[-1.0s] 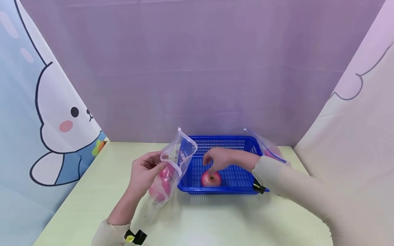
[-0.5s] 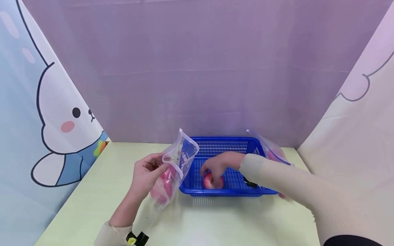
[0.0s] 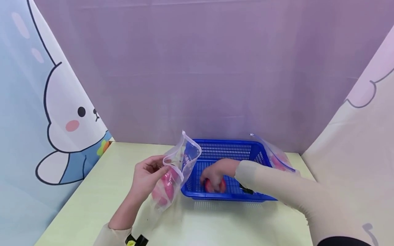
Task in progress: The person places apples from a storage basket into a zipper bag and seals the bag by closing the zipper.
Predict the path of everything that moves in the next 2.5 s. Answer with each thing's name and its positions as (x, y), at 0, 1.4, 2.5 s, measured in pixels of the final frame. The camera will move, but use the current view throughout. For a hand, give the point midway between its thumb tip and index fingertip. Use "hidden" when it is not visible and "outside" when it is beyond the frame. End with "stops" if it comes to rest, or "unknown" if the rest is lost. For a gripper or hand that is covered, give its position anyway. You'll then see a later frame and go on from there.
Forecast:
red apple: (214, 185) (216, 161) (190, 147)
right hand: (209, 189) (210, 164) (187, 147)

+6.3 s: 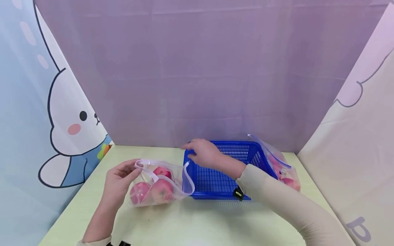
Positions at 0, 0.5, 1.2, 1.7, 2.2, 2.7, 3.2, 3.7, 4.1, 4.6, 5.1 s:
clear zipper bag with pink seal and lettering: (159, 184) (156, 186) (145, 181) (144, 180) (136, 179) (136, 196) (144, 202) (169, 202) (187, 201) (206, 199) (212, 201)
left hand: (138, 165) (133, 167) (112, 174) (117, 189) (91, 181) (78, 180) (87, 179) (116, 177) (136, 176) (156, 174) (162, 178)
right hand: (183, 154) (179, 179) (165, 165) (164, 162) (163, 158) (170, 164) (184, 173) (210, 174) (229, 171) (247, 169) (252, 170)

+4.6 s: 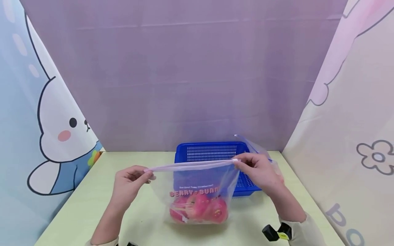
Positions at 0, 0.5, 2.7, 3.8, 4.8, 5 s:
clear zipper bag with pink seal and lettering: (196, 192) (202, 194) (213, 200) (206, 203) stops
left hand: (149, 172) (155, 175) (239, 171) (229, 175) (216, 178) (213, 179)
right hand: (233, 163) (237, 163) (243, 170) (244, 173) (246, 175) (247, 175)

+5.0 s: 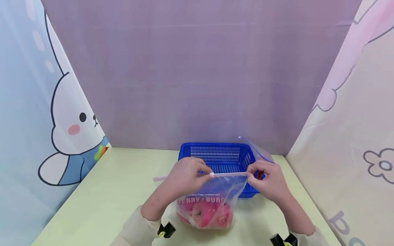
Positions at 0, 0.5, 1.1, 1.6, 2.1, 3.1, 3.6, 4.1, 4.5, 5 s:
clear zipper bag with pink seal and lettering: (204, 200) (204, 200) (204, 200) (205, 200) (204, 198) (205, 198) (205, 198) (205, 193) (212, 175) (227, 141)
left hand: (213, 178) (203, 177) (191, 178) (182, 179) (173, 177) (165, 178) (166, 179) (162, 163) (167, 144) (187, 101)
right hand: (248, 176) (247, 174) (248, 175) (250, 177) (248, 174) (251, 175) (245, 177) (255, 169) (270, 161) (292, 128)

